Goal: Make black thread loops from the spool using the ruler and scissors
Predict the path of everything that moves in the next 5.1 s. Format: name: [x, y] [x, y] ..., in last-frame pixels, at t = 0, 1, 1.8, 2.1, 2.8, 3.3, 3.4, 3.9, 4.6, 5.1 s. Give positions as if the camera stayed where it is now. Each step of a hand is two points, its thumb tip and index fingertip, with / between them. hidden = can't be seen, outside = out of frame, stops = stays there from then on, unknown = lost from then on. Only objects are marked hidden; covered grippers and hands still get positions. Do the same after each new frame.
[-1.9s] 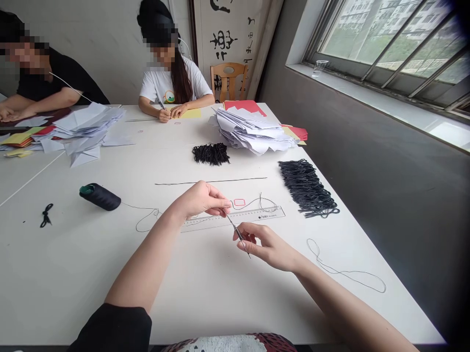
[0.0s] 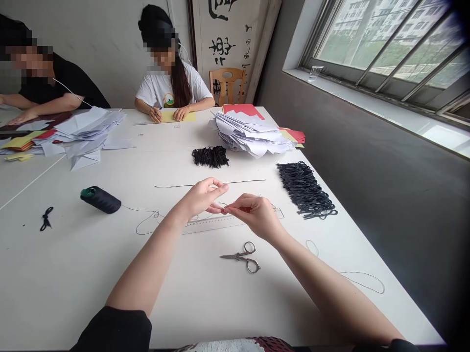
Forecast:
black thread strands with needle: [224, 205] [237, 188] [238, 191] [241, 195] [243, 189] [242, 189] [243, 190] [245, 194] [241, 191] [241, 190]
left hand: [233, 185]/[225, 189] [237, 183]/[238, 186] [238, 187]/[241, 188] [243, 187]/[242, 192] [244, 190]/[243, 196] [241, 188]/[240, 195] [242, 190]/[239, 197] [244, 194]/[243, 201] [243, 190]/[240, 199] [244, 190]/[242, 198]
right hand: [227, 208]/[225, 212] [231, 191]/[233, 197] [236, 192]/[237, 189] [242, 186]/[243, 192] [244, 184]/[246, 191] [250, 178]/[240, 181] [251, 180]/[242, 181] [249, 187]/[245, 192] [242, 186]/[233, 187] [242, 186]/[239, 190]

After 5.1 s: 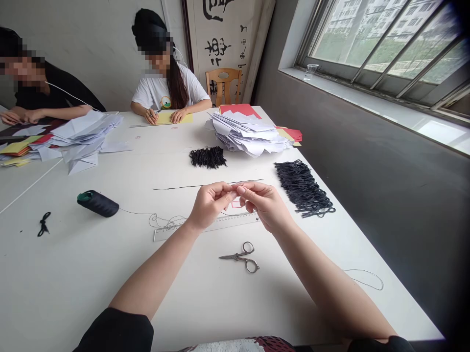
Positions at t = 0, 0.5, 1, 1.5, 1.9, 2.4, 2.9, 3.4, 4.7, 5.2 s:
small metal scissors: [241, 256] [241, 256] [241, 256] [241, 256] [241, 256] [241, 256] [241, 256] [241, 256] [237, 254] [238, 240]
black thread strands with needle: [236, 192] [241, 179] [241, 190] [232, 197] [242, 187] [248, 204] [241, 207] [253, 187] [244, 213] [244, 214]
left hand: [239, 191]/[238, 199] [226, 184]/[218, 191] [225, 187]/[219, 194] [231, 191]/[226, 200] [235, 197]/[233, 202] [223, 223]/[223, 206] [248, 206]/[246, 210] [235, 209]/[231, 214] [231, 206]/[228, 211] [233, 211]/[230, 216]
right hand: [237, 187]/[234, 191] [283, 159]/[289, 170] [266, 184]/[265, 189] [230, 196]/[227, 197] [252, 176]/[257, 183] [260, 190]/[259, 198] [252, 197]/[251, 205] [278, 171]/[279, 178] [248, 260]/[239, 256] [230, 249]/[252, 251]

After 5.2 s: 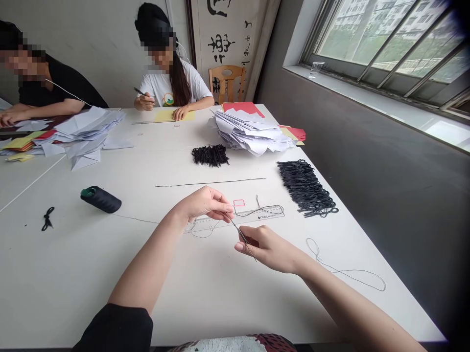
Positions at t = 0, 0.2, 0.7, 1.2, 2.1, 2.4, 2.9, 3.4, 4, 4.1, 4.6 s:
small metal scissors: [242, 237] [242, 236] [242, 244] [235, 257] stops
black thread strands with needle: [248, 212] [247, 212] [247, 213] [245, 212] [242, 195] [239, 199] [241, 201] [239, 206] [238, 211] [234, 214] [234, 218]
left hand: [236, 209]/[233, 214] [235, 208]/[232, 214] [235, 209]/[231, 215] [229, 205]/[223, 209] [229, 185]/[227, 186] [240, 185]/[242, 189] [244, 191]/[243, 191] [242, 193]/[241, 201] [243, 191]/[242, 196] [242, 190]/[240, 197] [242, 200]/[237, 207]
right hand: [233, 247]/[255, 249] [234, 247]/[255, 249] [240, 260]/[254, 258] [247, 260]/[240, 259] [246, 181]/[250, 190] [239, 183]/[243, 191] [238, 183]/[237, 189] [238, 187]/[238, 192] [237, 187]/[241, 191] [237, 187]/[239, 192] [246, 194]/[240, 200]

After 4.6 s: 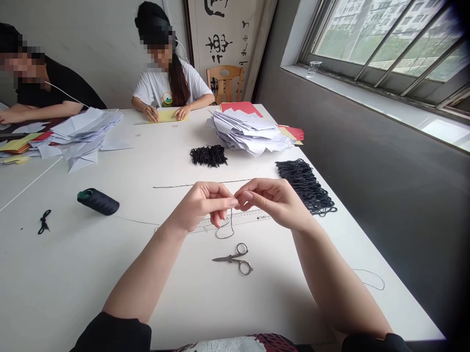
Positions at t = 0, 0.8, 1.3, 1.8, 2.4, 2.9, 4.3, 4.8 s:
black thread strands with needle: [231, 219] [232, 214] [233, 219] [235, 215] [234, 210] [239, 209] [223, 219] [237, 187]
left hand: [238, 201]/[234, 208] [229, 179]/[231, 188] [220, 179]/[225, 182] [233, 197]/[232, 201] [238, 184]/[232, 192] [229, 179]/[229, 184] [237, 184]/[238, 189] [237, 183]/[230, 193]
right hand: [243, 195]/[237, 201] [242, 184]/[243, 191] [226, 204]/[221, 209] [240, 191]/[236, 195] [236, 185]/[236, 190] [248, 178]/[248, 182] [241, 181]/[232, 179] [252, 169]/[253, 179]

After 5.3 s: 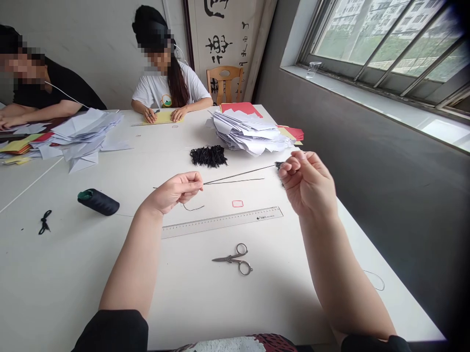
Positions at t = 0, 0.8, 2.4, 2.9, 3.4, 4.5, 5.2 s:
black thread spool: [98, 202] [98, 202] [83, 207] [102, 204] stops
black thread strands with needle: [239, 175] [247, 193] hidden [292, 228] [257, 211] [268, 181] [248, 196]
left hand: [205, 184]/[196, 190] [176, 201]/[178, 191] [115, 184]/[102, 186] [112, 198]/[99, 194] [210, 173]/[214, 169] [204, 206]/[202, 208] [240, 206]/[236, 209]
right hand: [295, 150]/[298, 162] [340, 143]/[345, 155] unknown

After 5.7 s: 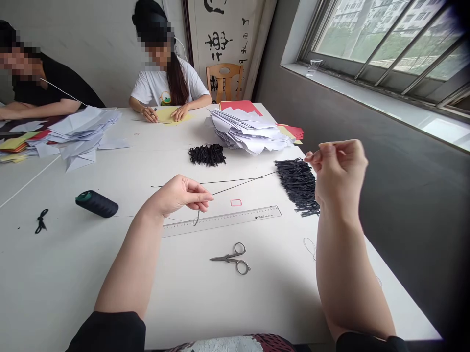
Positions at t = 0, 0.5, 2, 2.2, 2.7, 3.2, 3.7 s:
small metal scissors: [231, 258] [231, 258] [230, 259] [229, 260] [218, 239] [220, 233] [221, 235]
black thread strands with needle: [248, 182] [227, 205] [233, 211] stops
left hand: [215, 198]/[211, 202] [224, 198]/[221, 204] [219, 202]/[214, 207] [219, 203]/[215, 208] [219, 205]/[217, 209] stops
right hand: [319, 146]/[320, 154] [224, 197]/[221, 193] [247, 258]/[241, 262] [253, 269]/[241, 270] [215, 252]/[228, 251] [216, 244]/[219, 246] [220, 244]/[221, 249]

